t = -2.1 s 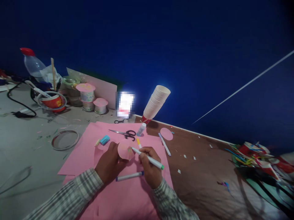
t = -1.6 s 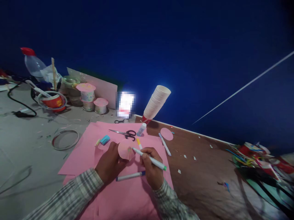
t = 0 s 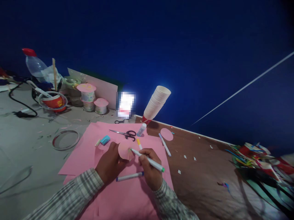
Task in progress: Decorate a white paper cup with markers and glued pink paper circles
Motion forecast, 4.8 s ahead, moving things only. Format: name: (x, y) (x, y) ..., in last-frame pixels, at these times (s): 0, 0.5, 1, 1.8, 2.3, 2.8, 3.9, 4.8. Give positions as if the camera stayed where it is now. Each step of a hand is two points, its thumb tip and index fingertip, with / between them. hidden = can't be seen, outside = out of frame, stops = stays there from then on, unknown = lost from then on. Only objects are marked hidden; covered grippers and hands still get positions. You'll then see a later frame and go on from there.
white marker with green end: (148, 159) (150, 161) (146, 167) (147, 166) (148, 165) (147, 166) (146, 166) (149, 164)
right hand: (141, 156)/(139, 154) (143, 156)/(140, 156) (139, 163)/(136, 162) (140, 161)/(137, 160) (140, 161)/(137, 160) (140, 161)/(137, 161) (138, 161)/(136, 161) (142, 160)/(139, 160)

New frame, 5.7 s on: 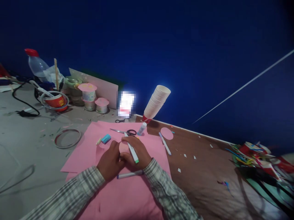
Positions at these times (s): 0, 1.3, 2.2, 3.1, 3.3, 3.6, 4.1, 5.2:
white marker with green end: (132, 152) (138, 151) (160, 155) (157, 163) (156, 162) (154, 162) (152, 165) (151, 167)
right hand: (123, 152)/(122, 139) (127, 154)/(124, 140) (157, 155)/(149, 140) (154, 155)/(147, 147) unknown

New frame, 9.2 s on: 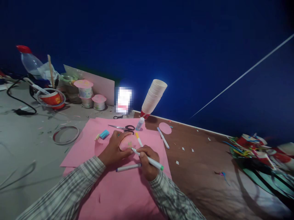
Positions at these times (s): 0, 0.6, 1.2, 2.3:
white marker with green end: (147, 158) (151, 155) (153, 149) (151, 151)
left hand: (132, 151)/(131, 133) (133, 151)/(132, 133) (131, 154)/(120, 129) (123, 157)/(120, 131)
right hand: (143, 152)/(137, 151) (146, 149)/(142, 146) (149, 145)/(149, 136) (143, 148)/(145, 137)

